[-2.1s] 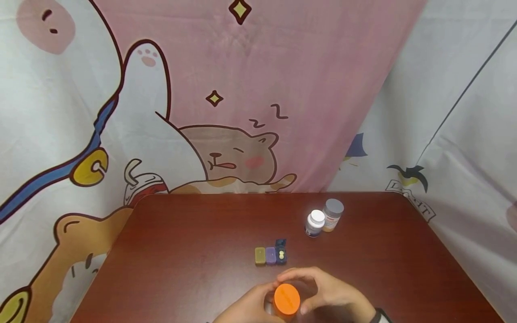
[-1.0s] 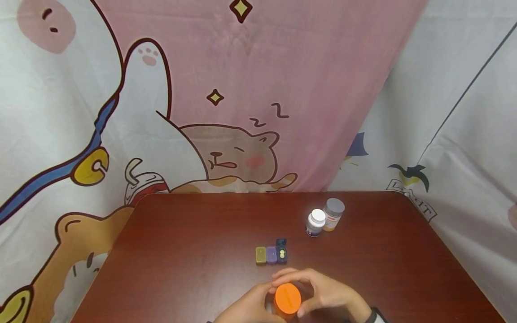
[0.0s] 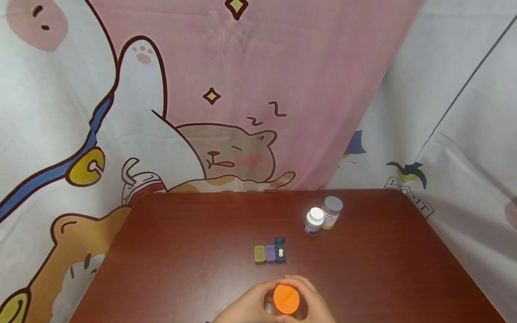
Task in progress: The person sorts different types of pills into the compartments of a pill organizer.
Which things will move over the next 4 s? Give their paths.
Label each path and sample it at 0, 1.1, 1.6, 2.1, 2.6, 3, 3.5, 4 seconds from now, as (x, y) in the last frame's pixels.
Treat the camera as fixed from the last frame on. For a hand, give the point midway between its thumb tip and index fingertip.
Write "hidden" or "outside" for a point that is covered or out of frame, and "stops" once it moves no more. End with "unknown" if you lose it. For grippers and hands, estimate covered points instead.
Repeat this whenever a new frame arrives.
orange pill bottle: (286, 301) (285, 301) (285, 300) (285, 300) (285, 300) (285, 299) (288, 293) (336, 245)
right hand: (277, 304) (284, 295) (283, 299) (281, 302) (279, 301) (277, 302) (282, 293) (334, 239)

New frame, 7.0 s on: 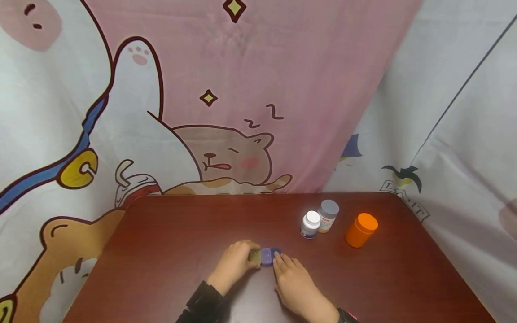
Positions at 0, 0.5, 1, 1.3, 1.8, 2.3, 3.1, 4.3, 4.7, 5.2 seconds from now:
right hand: (274, 277) (266, 261) (264, 262) (265, 262) (268, 264) (263, 242) (269, 244) (330, 217) (332, 213) (324, 212)

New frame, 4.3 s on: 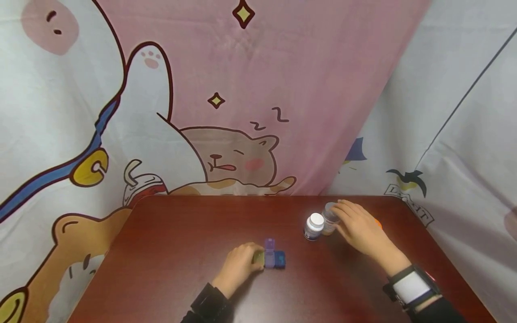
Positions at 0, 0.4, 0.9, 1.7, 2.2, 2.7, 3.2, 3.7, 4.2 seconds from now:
gray-capped pill bottle: (330, 218) (330, 219) (330, 219) (332, 238) (295, 271) (274, 288) (274, 284) stops
left hand: (262, 264) (262, 264) (262, 264) (254, 272) (274, 282) (284, 292) (282, 292) stops
right hand: (334, 219) (336, 215) (328, 214) (330, 232) (292, 268) (264, 293) (266, 286) stops

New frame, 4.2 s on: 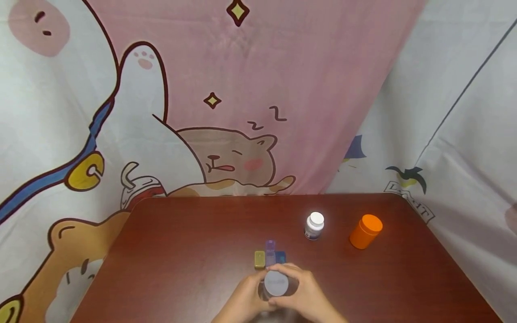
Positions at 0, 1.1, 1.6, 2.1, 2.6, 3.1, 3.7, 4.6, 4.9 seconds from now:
right hand: (266, 289) (269, 291) (272, 289) (279, 291) (274, 288) (275, 289) (274, 288) (279, 291) (274, 287)

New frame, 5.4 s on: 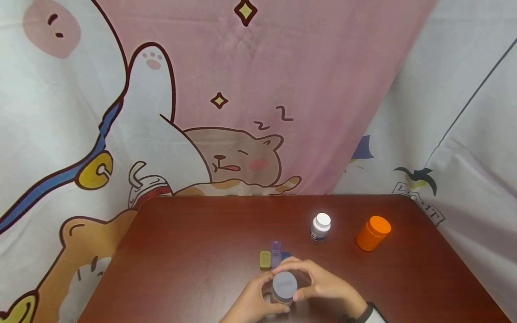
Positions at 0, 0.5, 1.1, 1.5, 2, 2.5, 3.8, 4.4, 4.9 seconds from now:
right hand: (280, 287) (286, 287) (289, 296) (282, 291) (281, 291) (281, 290) (281, 289) (281, 289) (290, 286)

